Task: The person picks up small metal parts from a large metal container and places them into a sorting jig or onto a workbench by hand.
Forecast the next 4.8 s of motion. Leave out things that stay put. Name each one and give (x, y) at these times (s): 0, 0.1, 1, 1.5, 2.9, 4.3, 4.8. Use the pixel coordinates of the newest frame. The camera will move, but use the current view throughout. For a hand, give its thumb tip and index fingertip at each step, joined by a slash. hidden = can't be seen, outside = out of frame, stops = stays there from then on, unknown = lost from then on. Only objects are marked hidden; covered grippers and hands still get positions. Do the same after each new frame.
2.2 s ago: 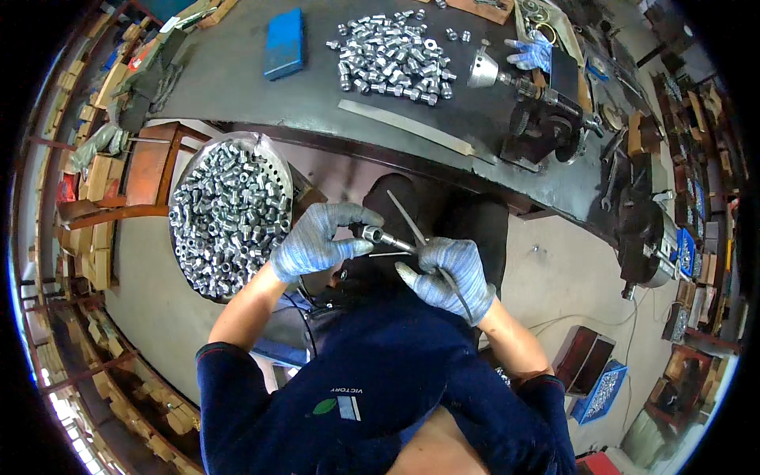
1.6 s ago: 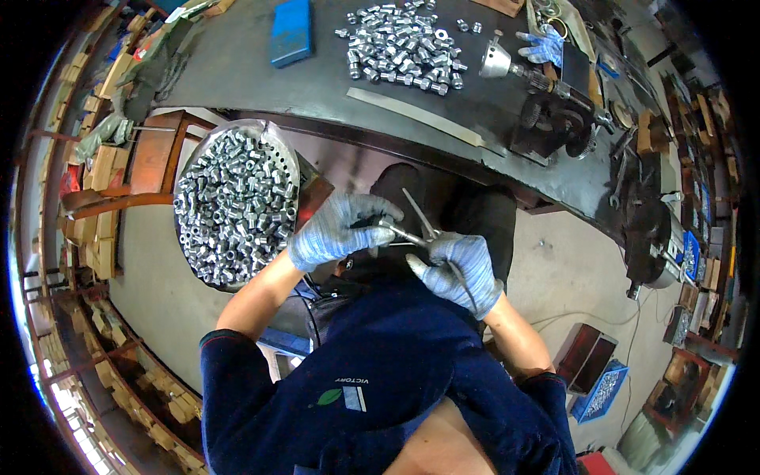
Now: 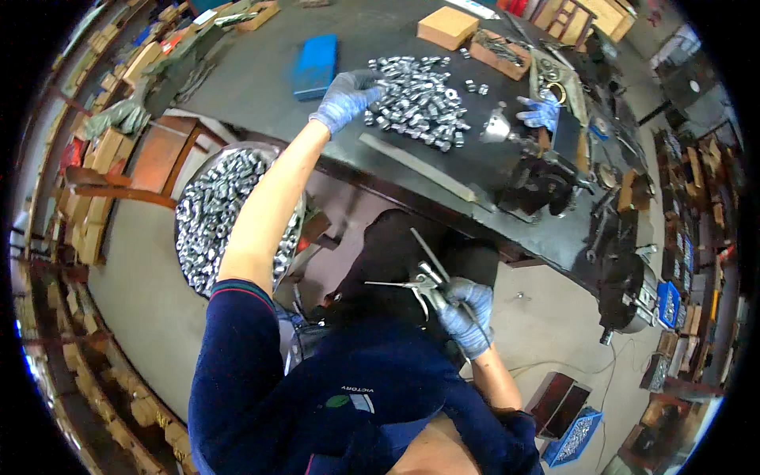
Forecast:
thin round metal file: (451, 285) (457, 285) (438, 285) (434, 285) (426, 290) (455, 273) (453, 276)
steel thread plug gauge: (437, 280) (444, 280) (420, 281) (406, 271) (397, 279) (445, 267) (442, 270)
small silver metal fitting: hidden hidden (347, 223) (376, 253) (387, 237) hidden hidden
left hand: (374, 109)/(377, 91) (357, 130)/(360, 114) (348, 235)/(352, 222) (385, 273)/(395, 252) (388, 240)/(395, 230) (332, 188)/(335, 183) (300, 198)/(293, 193)
right hand: (436, 292)/(457, 303) (436, 292)/(456, 304) (412, 299)/(438, 304) (402, 295)/(427, 301) (391, 297)/(417, 304) (441, 279)/(443, 286) (432, 282)/(445, 294)

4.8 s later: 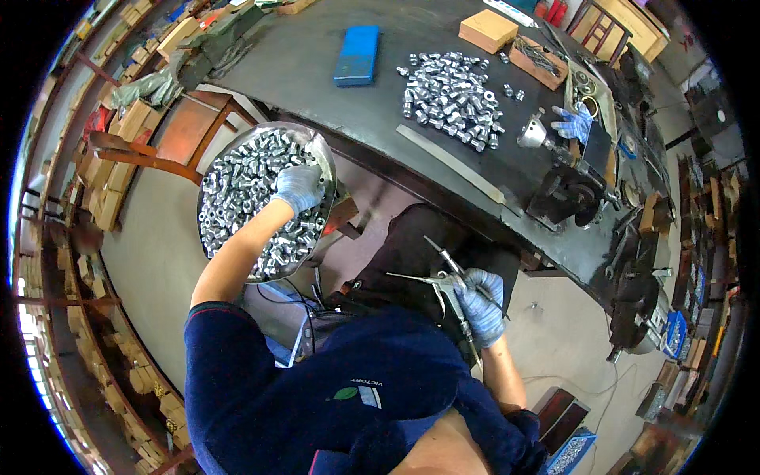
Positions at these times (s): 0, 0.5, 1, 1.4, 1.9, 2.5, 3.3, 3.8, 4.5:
thin round metal file: (468, 275) (454, 280) (445, 301) (433, 309) (439, 290) (461, 295) (433, 298) (478, 279) (461, 284)
steel thread plug gauge: (457, 268) (437, 272) (422, 287) (414, 293) (423, 278) (442, 287) (402, 281) (460, 273) (446, 281)
small silver metal fitting: hidden (358, 227) (387, 266) (393, 276) (408, 263) (390, 234) (399, 249) (442, 126) hidden
left hand: (320, 187)/(313, 181) (356, 219)/(369, 207) (379, 255)/(396, 264) (392, 280)/(402, 263) (410, 254)/(411, 262) (398, 243)/(399, 231) (400, 258)/(407, 239) (442, 135)/(438, 122) (306, 194)/(312, 185)
right hand: (447, 280)/(458, 293) (428, 289)/(447, 298) (412, 308)/(436, 318) (399, 312)/(426, 322) (410, 296)/(428, 298) (435, 298)/(447, 309) (400, 299)/(419, 306) (443, 288)/(468, 305) (439, 293)/(456, 304)

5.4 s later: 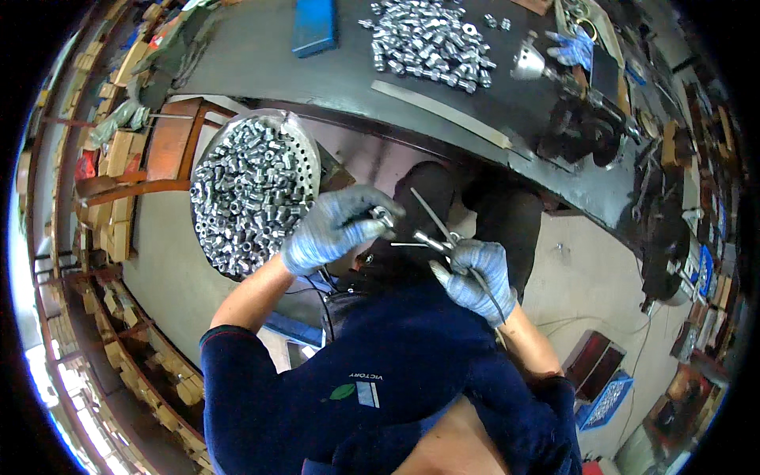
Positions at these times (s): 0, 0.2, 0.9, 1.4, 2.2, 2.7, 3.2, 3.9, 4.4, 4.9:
thin round metal file: (461, 253) (462, 255) (457, 252) (477, 253) (466, 241) (488, 245) (467, 247) (458, 251) stops
steel thread plug gauge: (438, 246) (433, 245) (432, 238) (451, 249) (441, 234) (473, 240) (450, 243) (435, 246) (428, 238) (434, 238)
small silver metal fitting: (382, 216) (398, 229) (404, 222) (379, 193) (401, 146) (375, 29) hidden hidden hidden hidden
small silver metal fitting: hidden hidden hidden hidden hidden hidden hidden (382, 219) (397, 222) (407, 221)
left hand: (387, 224)/(390, 211) (402, 240)/(403, 224) (409, 235)/(413, 213) (388, 202)/(394, 186) (406, 151)/(406, 144) (379, 41)/(378, 27) (299, 158)/(289, 157) (364, 205)/(389, 194) (392, 217)/(402, 213) (410, 223)/(415, 216)
right hand: (431, 268)/(458, 273) (427, 269)/(456, 273) (421, 263)/(450, 269) (444, 270)/(471, 278) (433, 253)/(460, 267) (458, 254)/(482, 271) (443, 257)/(466, 270) (426, 267)/(455, 272) (423, 266)/(452, 269) (422, 260)/(449, 264)

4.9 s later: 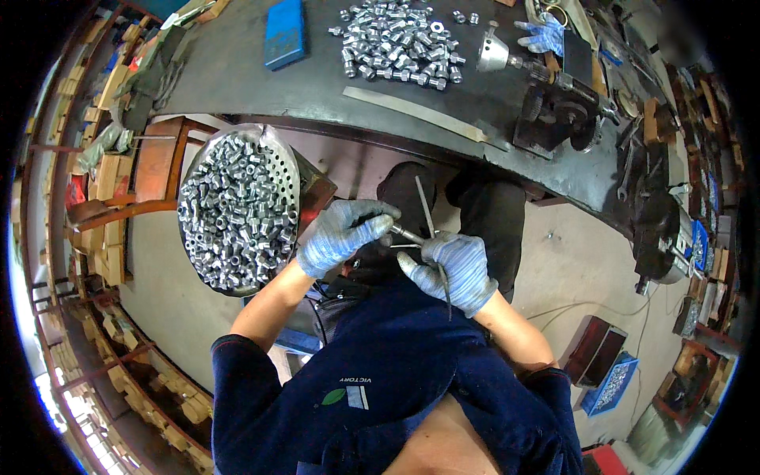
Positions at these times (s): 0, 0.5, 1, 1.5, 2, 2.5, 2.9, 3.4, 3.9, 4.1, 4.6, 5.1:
thin round metal file: (437, 245) (440, 246) (437, 267) (430, 254) (423, 257) (414, 234) (461, 239) (463, 242) (468, 242) (463, 243) (461, 241) (448, 249)
steel thread plug gauge: (414, 237) (426, 244) (410, 269) (399, 249) (394, 263) (382, 219) (439, 235) (449, 240) (454, 239) (448, 238) (449, 240) (422, 243)
small silver metal fitting: (386, 223) (376, 210) (365, 202) (372, 185) (349, 182) (384, 187) (380, 58) hidden hidden hidden hidden hidden
small silver metal fitting: hidden hidden hidden hidden hidden hidden hidden hidden hidden hidden (247, 162) (358, 205)
left hand: (389, 224)/(394, 218) (378, 220)/(382, 204) (367, 205)/(371, 191) (377, 194)/(377, 179) (351, 187)/(356, 173) (384, 194)/(389, 176) (386, 67)/(382, 57) (281, 116)/(285, 103) (242, 156)/(241, 152) (248, 164)/(236, 163) (251, 163)/(251, 153) (346, 185)/(364, 186)
right hand: (404, 260)/(431, 262) (424, 262)/(427, 252) (408, 294)/(442, 296) (395, 269)/(420, 273) (392, 289)/(421, 290) (379, 243)/(400, 244) (429, 253)/(455, 266) (439, 252)/(464, 265) (445, 254)/(466, 265) (442, 253)/(463, 264) (442, 257)/(461, 267) (417, 264)/(444, 269)

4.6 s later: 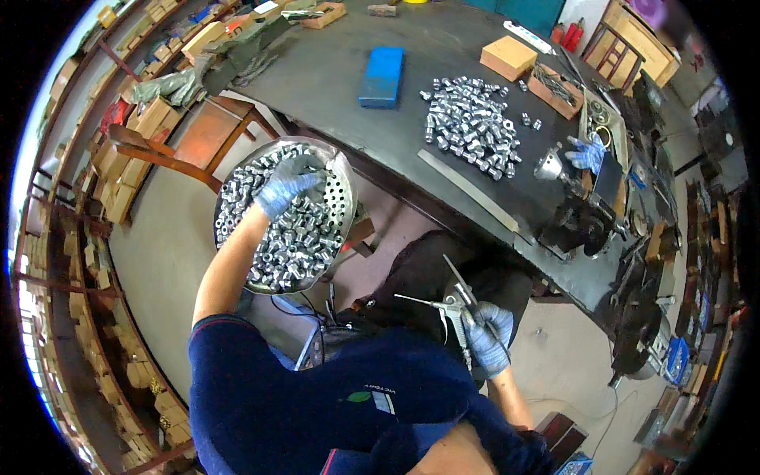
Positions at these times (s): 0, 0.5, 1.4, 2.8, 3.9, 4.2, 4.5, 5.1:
thin round metal file: (479, 306) (469, 308) (460, 297) (480, 302) (466, 305) (469, 306) (465, 308) (461, 305)
steel thread plug gauge: (469, 303) (450, 298) (444, 283) (466, 292) (453, 297) (453, 296) (449, 298) (443, 295)
small silver metal fitting: (317, 176) (409, 251) (428, 264) (473, 114) hidden hidden hidden hidden
left hand: (322, 179)/(322, 170) (407, 231)/(417, 238) (429, 272)/(435, 260) (472, 120)/(471, 106) (323, 178)/(314, 175) (326, 184)/(320, 182) (322, 187)/(324, 179) (375, 213)/(380, 210)
right hand: (459, 315)/(472, 328) (441, 314)/(461, 324) (431, 301)/(451, 310) (456, 305)/(471, 319) (444, 310)/(461, 322) (444, 311)/(461, 322) (440, 311)/(458, 323) (432, 313)/(454, 322)

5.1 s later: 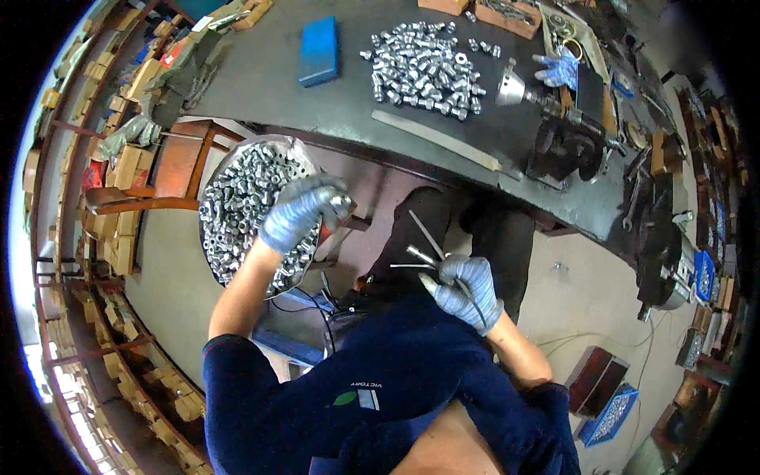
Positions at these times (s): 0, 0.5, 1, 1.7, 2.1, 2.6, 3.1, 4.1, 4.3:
thin round metal file: (451, 266) (449, 270) (450, 269) (441, 288) (447, 256) (480, 258) (464, 258) (457, 265) (448, 267)
steel thread plug gauge: (429, 259) (420, 257) (423, 257) (404, 284) (424, 253) (466, 253) (448, 252) (432, 255) (421, 255)
small silver metal fitting: (342, 204) (389, 244) (401, 244) (382, 231) (394, 185) hidden hidden hidden hidden
left hand: (333, 192)/(342, 186) (385, 229)/(394, 240) (406, 254)/(409, 238) (384, 235)/(389, 222) (398, 190)/(393, 185) (369, 77)/(363, 57) (279, 182)/(266, 179) (382, 220)/(397, 237) (400, 230)/(403, 232)
right hand: (421, 281)/(448, 286) (415, 284)/(445, 288) (421, 279)/(445, 285) (406, 306)/(430, 307) (418, 272)/(440, 278) (456, 268)/(477, 281) (441, 268)/(460, 278) (426, 278)/(452, 283) (416, 279)/(442, 283)

